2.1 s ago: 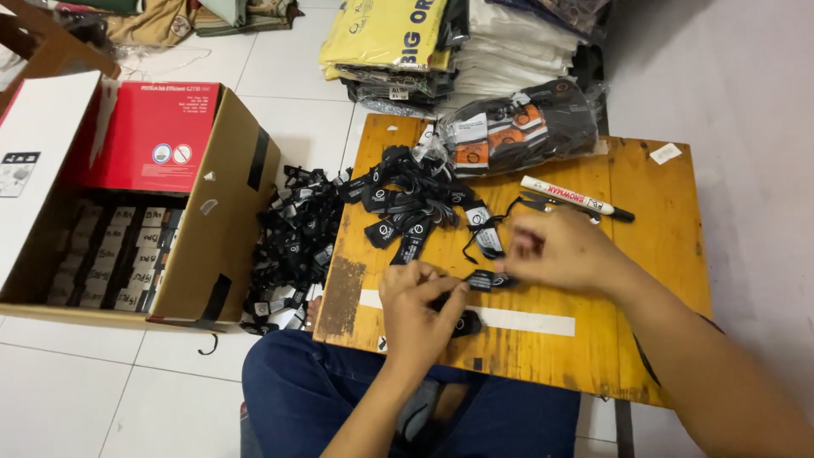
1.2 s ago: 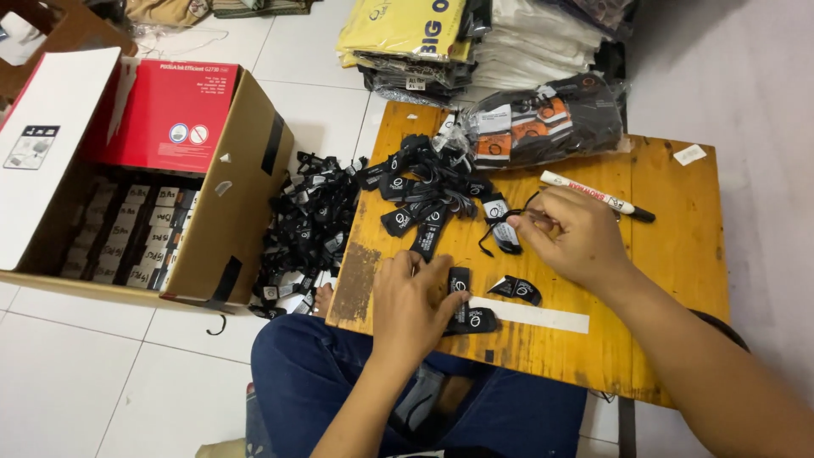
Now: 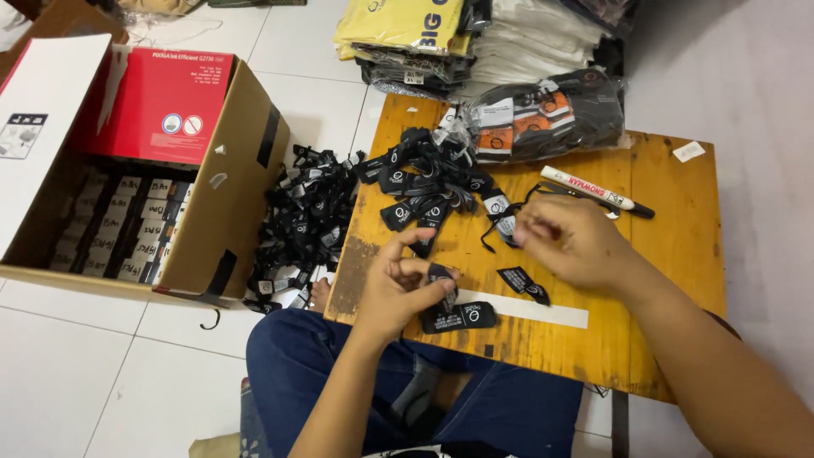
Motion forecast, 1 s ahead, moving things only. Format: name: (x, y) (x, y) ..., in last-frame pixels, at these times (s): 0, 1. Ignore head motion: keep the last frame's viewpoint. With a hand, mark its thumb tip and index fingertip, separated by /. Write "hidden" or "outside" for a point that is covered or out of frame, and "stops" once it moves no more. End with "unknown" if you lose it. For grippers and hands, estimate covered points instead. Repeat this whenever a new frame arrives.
black fabric label with white logo: (441, 285) (511, 203)
left hand: (459, 289)/(436, 233) (518, 207)/(518, 221)
right hand: (517, 242)/(528, 243) (645, 189)/(565, 211)

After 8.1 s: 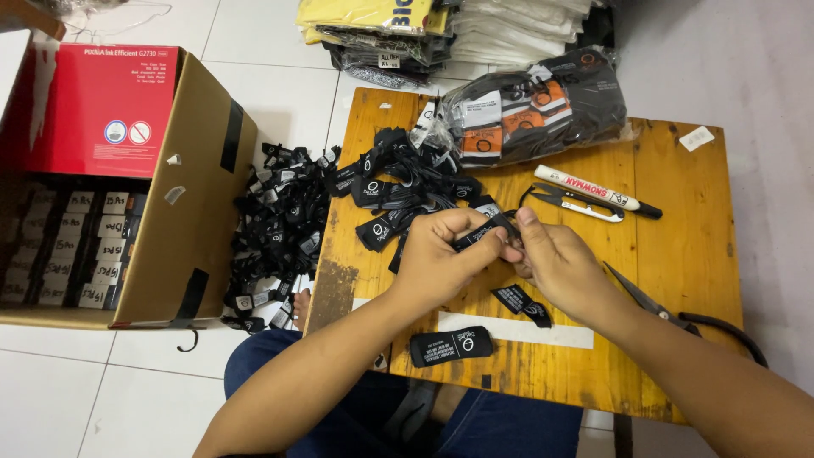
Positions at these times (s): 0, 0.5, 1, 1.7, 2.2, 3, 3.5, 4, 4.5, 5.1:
black fabric label with white logo: (483, 233) (486, 232) (493, 222) (490, 239) (488, 241) (479, 230) (471, 220) stops
red thread snips: hidden hidden (544, 227) (587, 206) (580, 203) (573, 205) (581, 202) hidden hidden hidden
left hand: (504, 224)/(514, 229) (504, 224)/(515, 229) (499, 222)/(513, 225) (507, 235)/(520, 247) (509, 236)/(521, 255) (505, 228)/(513, 230) (499, 215)/(505, 219) stops
right hand: (528, 204)/(508, 267) (524, 204)/(511, 271) (560, 195)/(525, 239) (550, 201)/(532, 217) (537, 208)/(527, 206) (532, 214)/(525, 206) (548, 206)/(536, 214) (536, 205)/(519, 266) (530, 207)/(518, 268) (529, 212)/(514, 264)

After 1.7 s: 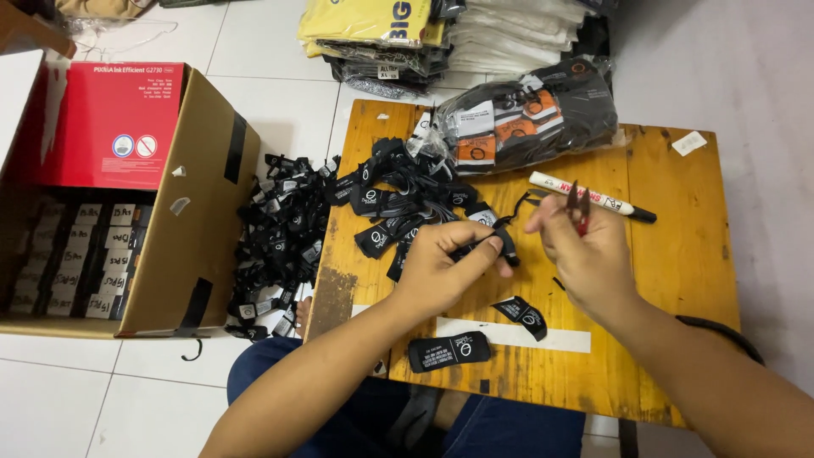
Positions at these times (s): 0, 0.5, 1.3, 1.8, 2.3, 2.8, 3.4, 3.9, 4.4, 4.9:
black fabric label with white logo: (483, 244) (482, 246) (472, 235) (465, 226) stops
left hand: (500, 240)/(513, 252) (502, 241)/(514, 259) (498, 233)/(505, 236) (491, 221)/(497, 225) (494, 225)/(495, 219) (494, 227)/(498, 221) (493, 228)/(495, 223) (495, 229)/(497, 223) stops
right hand: (542, 207)/(526, 223) (531, 213)/(520, 212) (525, 219)/(518, 212) (541, 212)/(529, 219) (529, 211)/(514, 271) (523, 213)/(513, 273) (523, 218)/(510, 269) (522, 216)/(505, 269) (526, 218)/(505, 270) (520, 214)/(500, 269)

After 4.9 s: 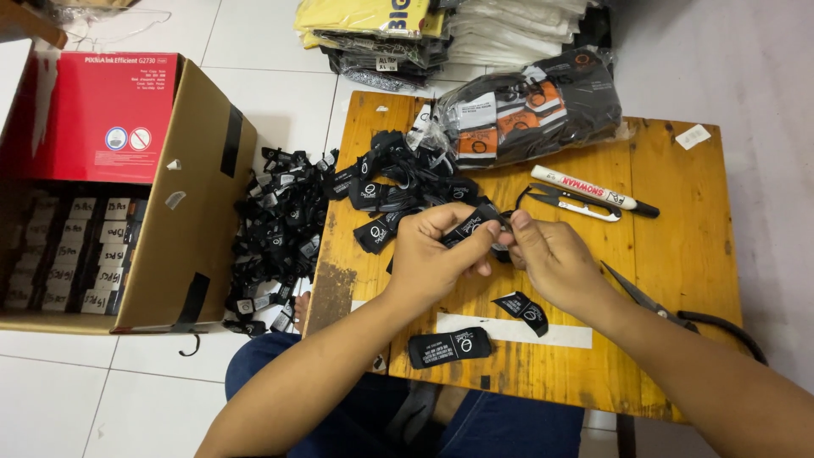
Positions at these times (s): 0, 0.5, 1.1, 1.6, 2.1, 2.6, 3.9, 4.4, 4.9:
right hand: (524, 209)/(503, 265) (525, 212)/(507, 265) (527, 207)/(510, 264) (523, 205)/(512, 267) (526, 204)/(519, 271) (523, 203)/(519, 268) (520, 205)/(511, 269) (520, 204)/(511, 269) (527, 204)/(507, 259)

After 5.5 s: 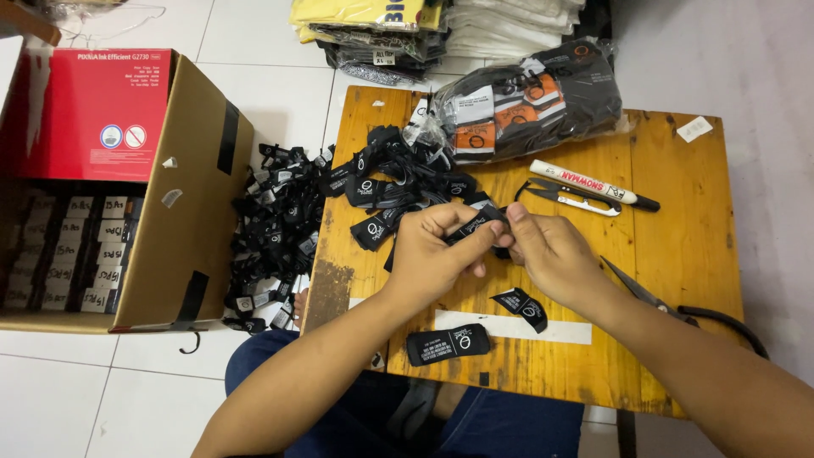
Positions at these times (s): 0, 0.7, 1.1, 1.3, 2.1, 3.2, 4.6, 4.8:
red thread snips: hidden hidden hidden hidden hidden (582, 195) (535, 218) (528, 217)
left hand: (504, 225)/(502, 226) (501, 225)/(502, 225) (503, 225)/(503, 228) (502, 225)/(500, 229) (504, 226)/(501, 229) (489, 210)/(506, 225) (492, 222)/(499, 213) (496, 226)/(504, 216)
right hand: (518, 201)/(510, 264) (518, 202)/(509, 267) (518, 198)/(508, 260) (516, 197)/(509, 262) (522, 192)/(518, 263) (546, 190)/(525, 191) (550, 191)/(554, 247) (544, 193)/(552, 250)

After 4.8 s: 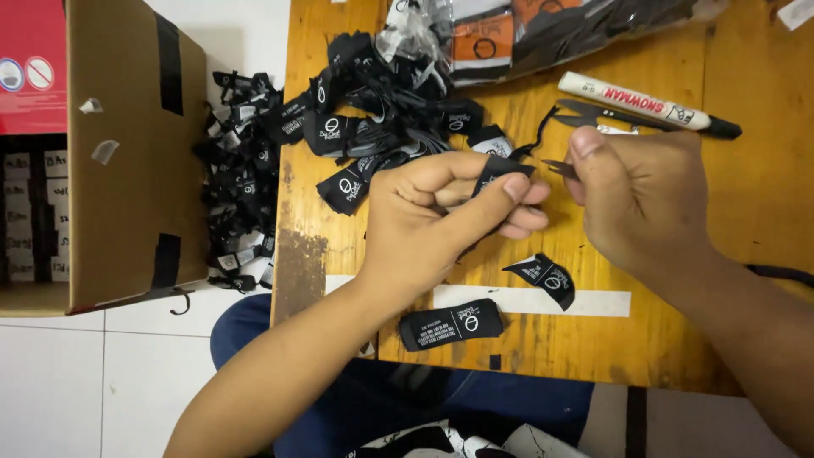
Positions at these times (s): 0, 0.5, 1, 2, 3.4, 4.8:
black fabric label with white logo: (500, 176) (503, 183) (503, 187) (503, 188) (515, 193) (522, 196)
red thread snips: (562, 169) (554, 178) (550, 182) (549, 181) (548, 186) (544, 189)
left hand: (519, 193)/(531, 175) (523, 202)/(529, 195) (524, 199)/(529, 197) (525, 203)/(528, 198) (531, 209)/(540, 201) (533, 210)/(541, 202)
right hand: (590, 132)/(594, 215) (577, 145)/(615, 220) (565, 144)/(617, 220) (564, 149)/(603, 226) (557, 149)/(596, 224) (549, 153)/(574, 229)

